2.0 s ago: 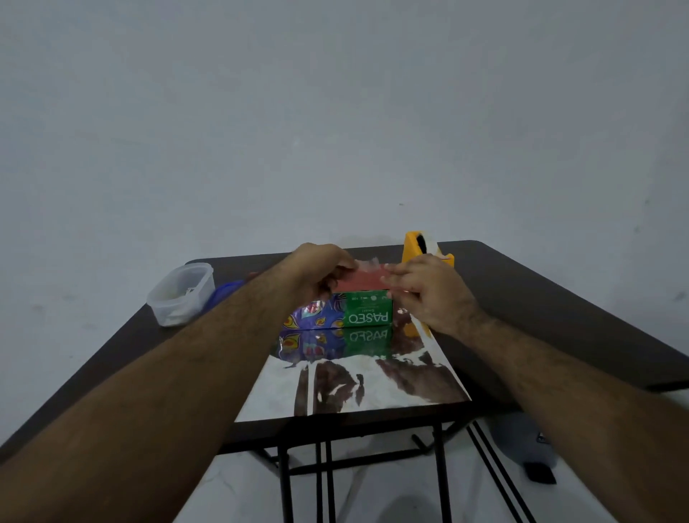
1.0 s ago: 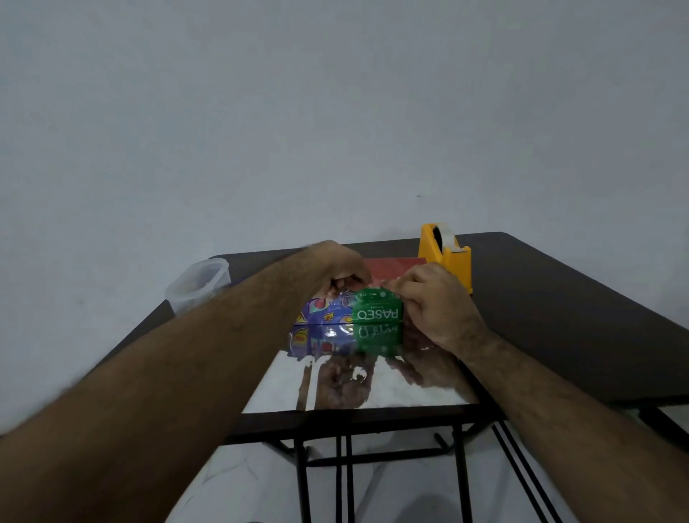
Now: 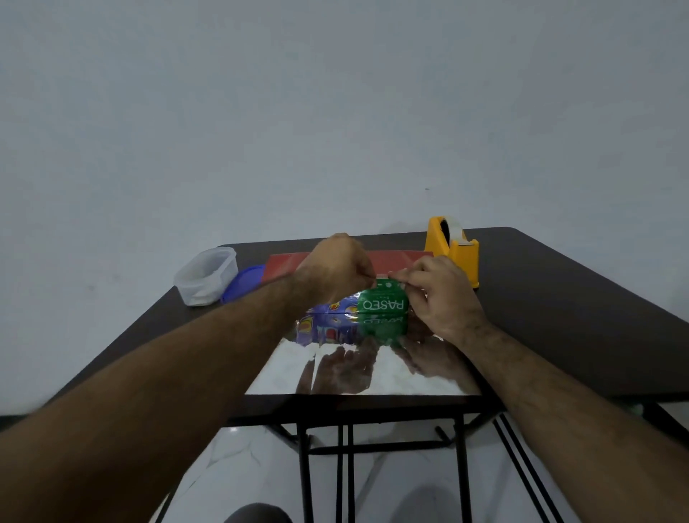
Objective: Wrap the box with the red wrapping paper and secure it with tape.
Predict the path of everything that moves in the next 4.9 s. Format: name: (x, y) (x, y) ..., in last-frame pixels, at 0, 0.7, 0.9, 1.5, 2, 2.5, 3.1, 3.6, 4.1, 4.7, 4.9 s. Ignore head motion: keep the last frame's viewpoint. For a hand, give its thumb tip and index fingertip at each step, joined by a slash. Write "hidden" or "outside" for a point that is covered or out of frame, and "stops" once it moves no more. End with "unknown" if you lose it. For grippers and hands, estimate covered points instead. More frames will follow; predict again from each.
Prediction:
red foil wrapping paper: (362, 339) (358, 336) (361, 335) (357, 338) (354, 338) (402, 335) stops
strip of clear tape: hidden hidden hidden hidden hidden hidden hidden hidden hidden (456, 229) (435, 219)
left hand: (371, 281)/(373, 278) (371, 249)/(369, 251) (390, 251)/(400, 255) (353, 268)/(381, 273) (350, 264)/(377, 266) (378, 246)/(403, 238) (463, 252)/(444, 246) (461, 251)/(441, 248) (453, 250)/(443, 249) (442, 227)/(446, 228) (427, 218)/(417, 226)
right hand: (409, 283)/(393, 274) (404, 282)/(402, 266) (427, 262)/(424, 245) (399, 286)/(396, 271) (393, 288)/(395, 274) (414, 270)/(415, 262) (462, 235)/(477, 241) (463, 239)/(474, 239) (464, 262)/(474, 268) (464, 239)/(464, 243) (437, 232)/(437, 233)

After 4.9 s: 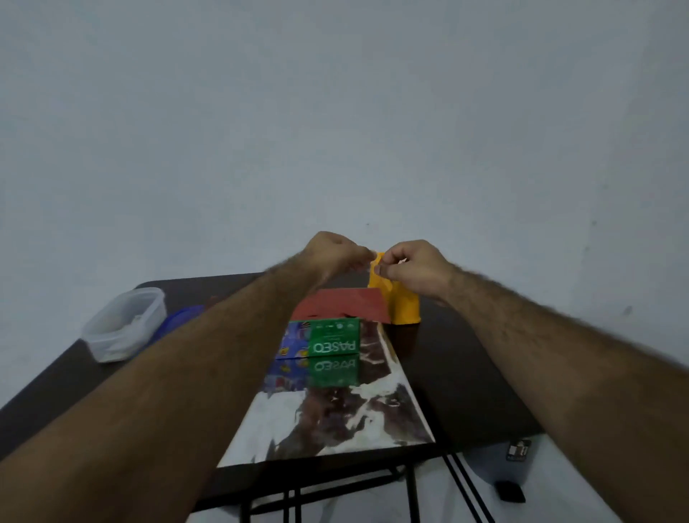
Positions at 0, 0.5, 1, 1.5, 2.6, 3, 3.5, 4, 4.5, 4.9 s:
red foil wrapping paper: (321, 383) (321, 383) (321, 383) (310, 378) (305, 378) stops
strip of clear tape: (379, 260) (259, 268) (240, 306) (248, 288) (253, 314) (248, 320) hidden hidden hidden hidden
left hand: (372, 259)/(362, 266) (252, 265)/(248, 270) (221, 303)/(217, 307) (233, 287)/(234, 292) (240, 310)/(239, 305) (235, 314)/(229, 310) (227, 319)/(218, 316) (257, 323)/(259, 321) (237, 331)/(240, 328) (237, 333)/(233, 326)
right hand: (381, 273)/(382, 274) (264, 281)/(271, 283) (276, 307)/(281, 298) (267, 339)/(272, 310) (263, 331)/(268, 304) (264, 335)/(267, 315) (265, 344)/(268, 317) (260, 325)/(269, 329) (236, 325)/(247, 320) (259, 336)/(268, 325)

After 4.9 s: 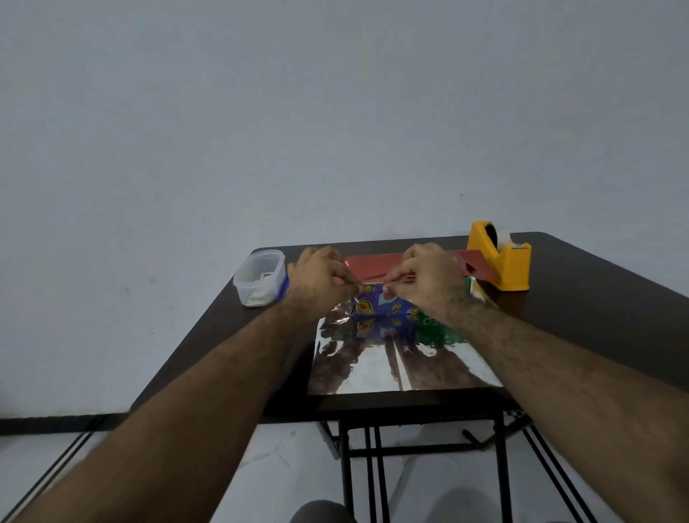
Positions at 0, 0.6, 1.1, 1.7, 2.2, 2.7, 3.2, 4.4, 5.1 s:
purple and green Paseo tissue box: (396, 300) (399, 299) (410, 298) (394, 306) (401, 315) (414, 331) (417, 331) stops
left hand: (362, 286)/(357, 281) (375, 294)/(373, 276) (369, 301)/(364, 254) (375, 250)/(351, 252) (355, 283)/(361, 257) (388, 342)/(378, 294) (382, 292)/(370, 292) (389, 305)/(397, 306) (410, 272)/(404, 268)
right hand: (381, 289)/(388, 281) (395, 303)/(393, 270) (406, 306)/(405, 266) (413, 269)/(438, 253) (399, 294)/(404, 283) (410, 304)/(398, 294) (396, 272)/(390, 270) (431, 345)/(391, 298) (405, 278)/(422, 295)

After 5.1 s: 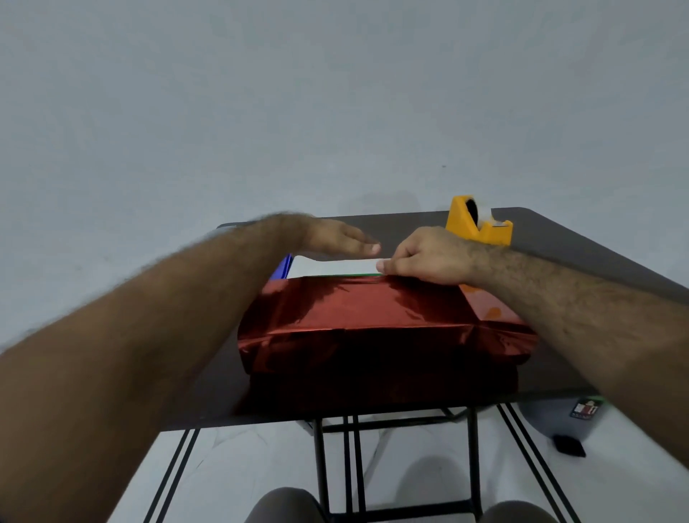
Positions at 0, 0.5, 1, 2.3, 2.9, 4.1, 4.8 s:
red foil wrapping paper: (385, 321) (388, 320) (381, 305) (394, 309) (388, 299) stops
left hand: (381, 253)/(377, 247) (345, 270)/(340, 265) (328, 240)/(332, 227) (393, 368)/(383, 291) (397, 353)/(376, 290) (315, 236)/(317, 238) (323, 242)/(320, 244)
right hand: (375, 260)/(394, 278) (376, 269)/(394, 283) (376, 278)/(397, 220) (375, 231)/(417, 233) (401, 232)/(412, 224) (469, 261)/(454, 231) (505, 303)/(471, 291)

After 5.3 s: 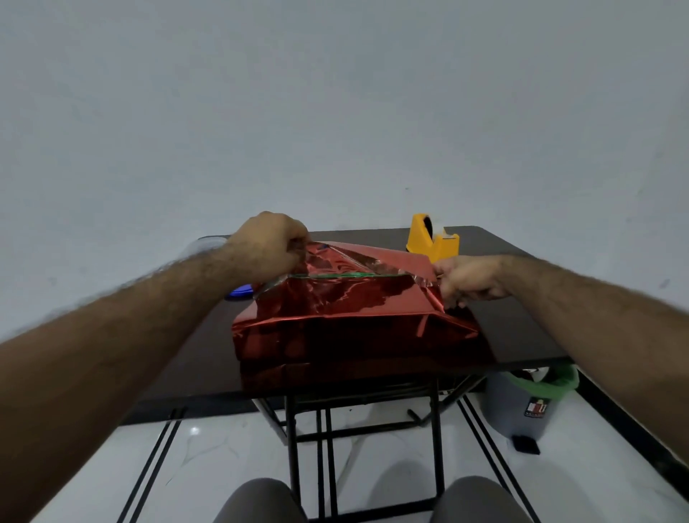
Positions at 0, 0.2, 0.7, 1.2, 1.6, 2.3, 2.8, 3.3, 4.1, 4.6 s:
purple and green Paseo tissue box: (355, 308) (355, 308) (360, 312) (352, 308) (353, 314) (353, 304) (347, 302) (346, 299) (347, 285) (347, 285)
red foil wrapping paper: (355, 301) (364, 301) (360, 309) (353, 302) (351, 304) (353, 303) (347, 302) (346, 299) (345, 287) (349, 287)
left hand: (296, 251)/(303, 250) (294, 250)/(298, 253) (305, 258)/(314, 257) (298, 247)/(307, 249) (292, 240)/(298, 246) (314, 278)/(326, 276) (302, 296)/(327, 291) (329, 300)/(330, 280) (355, 294)/(348, 270) (354, 291)/(343, 280)
right hand: (447, 306)/(425, 293) (456, 293)/(448, 294) (336, 309)/(331, 237) (329, 330)/(350, 283) (337, 350)/(346, 288) (343, 325)/(342, 247) (360, 320)/(353, 283) (357, 311)/(354, 276) (369, 300)/(381, 275) (386, 236)/(401, 251)

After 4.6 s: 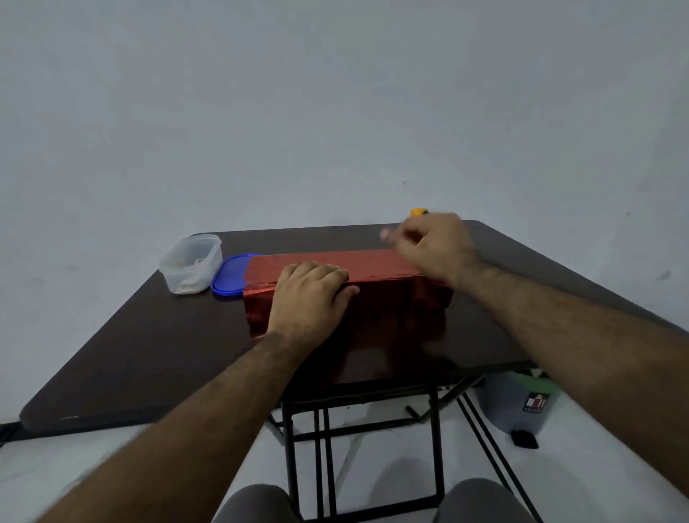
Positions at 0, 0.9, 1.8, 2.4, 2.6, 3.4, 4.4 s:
strip of clear tape: hidden hidden hidden (437, 224) (397, 223) (348, 271) (351, 278)
left hand: (352, 288)/(340, 277) (352, 287)/(341, 278) (352, 288)/(341, 275) (353, 285)/(342, 277) (353, 286)/(342, 277) (344, 288)/(332, 265) (343, 289)/(344, 278)
right hand: (385, 231)/(400, 246) (450, 239)/(462, 228) (453, 253)/(461, 250) (434, 202)/(434, 206) (396, 211)/(395, 209) (353, 276)/(350, 275) (355, 277)/(353, 289)

